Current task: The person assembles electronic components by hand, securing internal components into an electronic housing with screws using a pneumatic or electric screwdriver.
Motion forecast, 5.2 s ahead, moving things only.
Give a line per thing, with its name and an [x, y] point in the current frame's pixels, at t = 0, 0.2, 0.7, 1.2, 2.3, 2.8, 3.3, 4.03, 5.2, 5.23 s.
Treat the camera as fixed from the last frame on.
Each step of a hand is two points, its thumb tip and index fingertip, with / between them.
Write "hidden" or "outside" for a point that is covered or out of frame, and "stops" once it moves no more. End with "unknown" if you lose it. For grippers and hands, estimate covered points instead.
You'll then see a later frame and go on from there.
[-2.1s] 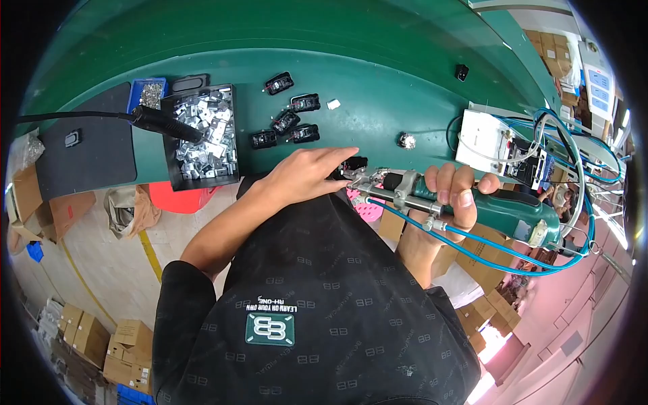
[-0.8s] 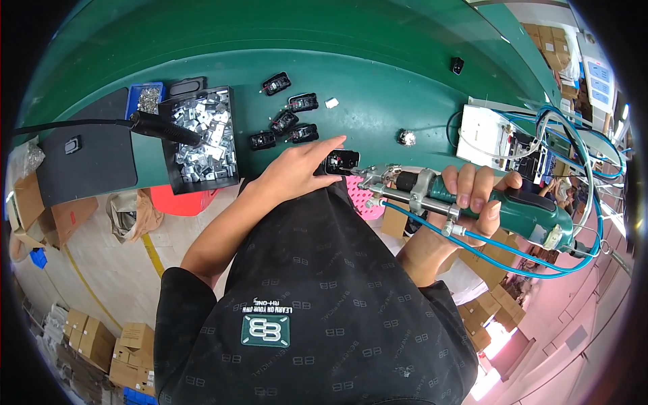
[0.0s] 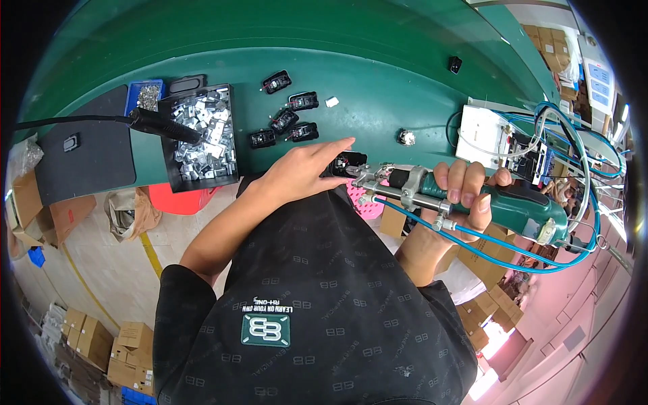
green pneumatic screwdriver: [488, 202] [485, 205] [482, 209] [513, 212] [463, 156] [482, 127] stops
black plastic housing with red wire: [347, 164] [347, 166] [347, 166] [327, 158] [338, 165] [337, 177] [332, 184] [323, 188] [313, 177] [313, 178]
left hand: [343, 181]/[352, 140] [341, 182]/[354, 145] [341, 184]/[354, 148] [323, 143]/[323, 152] [329, 184]/[335, 143] [326, 193]/[341, 161] [322, 204]/[336, 173] [315, 205]/[327, 173] [302, 178]/[308, 171] [302, 179]/[307, 171]
right hand: [481, 206]/[507, 172] [470, 202]/[489, 189] [460, 200]/[485, 191] [529, 220]/[545, 185] [433, 144]/[459, 129] [353, 185]/[362, 148] [329, 188]/[329, 169] [323, 190]/[322, 171] [319, 184]/[320, 170] [319, 184]/[320, 169]

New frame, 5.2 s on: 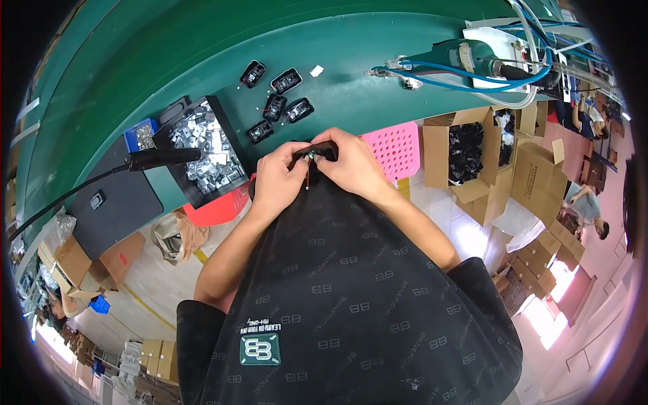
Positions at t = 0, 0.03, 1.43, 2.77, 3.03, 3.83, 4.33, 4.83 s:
black plastic housing with red wire: [315, 154] [315, 154] [316, 159] [311, 156] [312, 151] [346, 176] [340, 180] [333, 179]
left hand: [305, 158]/[309, 149] [305, 159]/[309, 149] [304, 166]/[308, 156] [299, 162]/[299, 159] [301, 166]/[299, 159] [345, 195]/[344, 155] [337, 197]/[338, 157] [336, 195]/[332, 157]
right hand: [322, 159]/[320, 144] [322, 159]/[320, 143] [326, 166]/[322, 148] [320, 161]/[320, 145] [315, 161]/[316, 144] [347, 180]/[313, 156] [342, 157]/[328, 148] [358, 159]/[342, 170]

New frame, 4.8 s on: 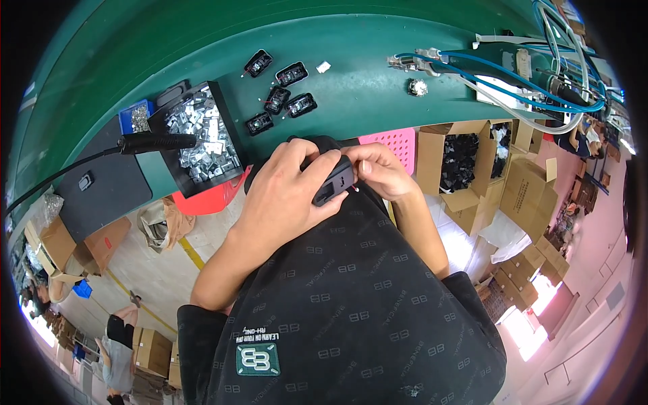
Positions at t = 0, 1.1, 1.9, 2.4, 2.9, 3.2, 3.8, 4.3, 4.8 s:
black plastic housing with red wire: [334, 179] [294, 189] [288, 189] [289, 186] [295, 176] [296, 170] [296, 163] [303, 165] [320, 131]
left hand: [336, 195]/[336, 157] [270, 205]/[299, 160] [261, 163]/[283, 165] [263, 161]/[285, 164] [275, 147]/[294, 155] [278, 143]/[296, 146] [279, 133]/[304, 141] [284, 126]/[316, 139] [293, 107]/[294, 109]
right hand: [361, 162]/[343, 171] [304, 203]/[290, 162] [288, 189]/[295, 190] [287, 189]/[288, 186] [298, 190]/[300, 162] [300, 182]/[302, 139] [303, 175]/[300, 144] [315, 185]/[297, 138] [328, 133]/[323, 116]

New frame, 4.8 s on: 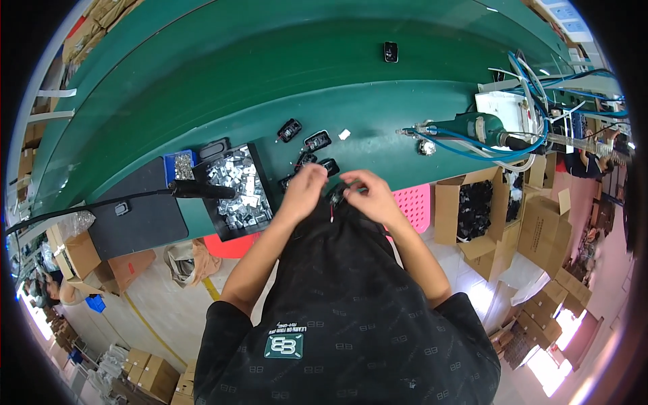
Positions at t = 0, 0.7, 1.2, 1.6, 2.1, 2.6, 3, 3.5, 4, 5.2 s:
green pneumatic screwdriver: [468, 128] [468, 128] [468, 139] [490, 189] [476, 251] [480, 246] [475, 246] [473, 242] [462, 240] [467, 243]
black plastic housing with red wire: [341, 192] [388, 144] stops
black plastic housing: [290, 130] [287, 129] [299, 131] [348, 180] [361, 207] [363, 218] [362, 218] [364, 221] [366, 228] [365, 217]
left hand: [319, 170]/[320, 171] [287, 147]/[275, 123] [301, 147]/[291, 127] [344, 193]/[342, 163] [357, 216]/[363, 187] [360, 227]/[369, 196] [360, 227]/[370, 196] [362, 230]/[372, 199] [363, 234]/[374, 209] [364, 226]/[370, 199]
right hand: [348, 193]/[344, 179] [483, 168]/[491, 160] [437, 140]/[455, 109] [492, 197]/[506, 146] [487, 247]/[500, 200] [485, 232]/[497, 190] [484, 232]/[492, 190] [484, 231]/[491, 188] [468, 225]/[474, 207] [487, 237]/[492, 182]

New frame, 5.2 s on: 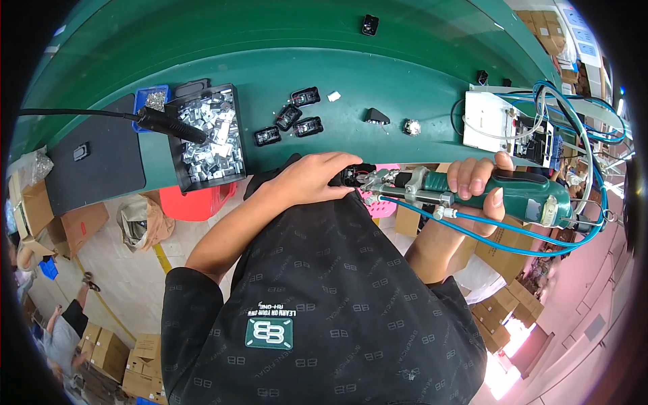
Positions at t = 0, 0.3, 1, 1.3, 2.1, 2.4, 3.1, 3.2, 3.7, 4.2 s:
green pneumatic screwdriver: [492, 192] [493, 194] [476, 191] [482, 183] [494, 155] [495, 155] [445, 137] [443, 132] [456, 149] [516, 137]
black plastic housing: [355, 175] [355, 175] [353, 184] [348, 173] [320, 152] [294, 113] [283, 70] [280, 78] stops
black plastic housing: [370, 25] [370, 25] [370, 25] [370, 25] [370, 25] [370, 25] [370, 25] [370, 25] [356, 17] [401, 73]
left hand: [347, 190]/[358, 161] [348, 189]/[358, 162] [343, 196]/[357, 171] [348, 185]/[352, 161] [313, 146]/[309, 145] [292, 128]/[284, 110] [285, 74]/[268, 54] [307, 56]/[287, 36] [339, 41]/[320, 31] [350, 101]/[354, 78]
right hand: [496, 200]/[504, 149] [497, 201]/[505, 149] [465, 193]/[469, 177] [479, 187]/[485, 150] [493, 148]/[495, 118] [486, 149]/[491, 120] [419, 129]/[440, 107] [417, 129]/[436, 105] [425, 136]/[446, 108] [488, 118]/[512, 109]

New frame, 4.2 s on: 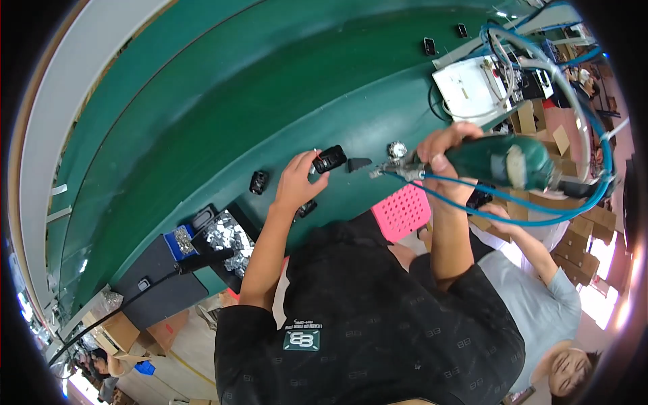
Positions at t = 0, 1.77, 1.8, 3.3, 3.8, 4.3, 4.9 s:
green pneumatic screwdriver: [471, 159] [343, 366] [337, 370] [277, 404] [368, 339] [408, 249] [412, 213]
black plastic housing: [329, 159] [333, 218] [334, 218] [336, 216] [290, 214] [275, 206] [269, 223]
left hand: [323, 172]/[315, 149] [334, 221]/[331, 194] [335, 221]/[332, 195] [341, 222]/[333, 198] [295, 216]/[286, 198] [275, 213]/[264, 198] [275, 225]/[269, 213]
right hand: [428, 160]/[456, 122] [408, 198]/[437, 139] [405, 200]/[434, 141] [371, 203]/[396, 173] [415, 171]/[441, 126] [392, 166]/[410, 137] [407, 158]/[424, 136]

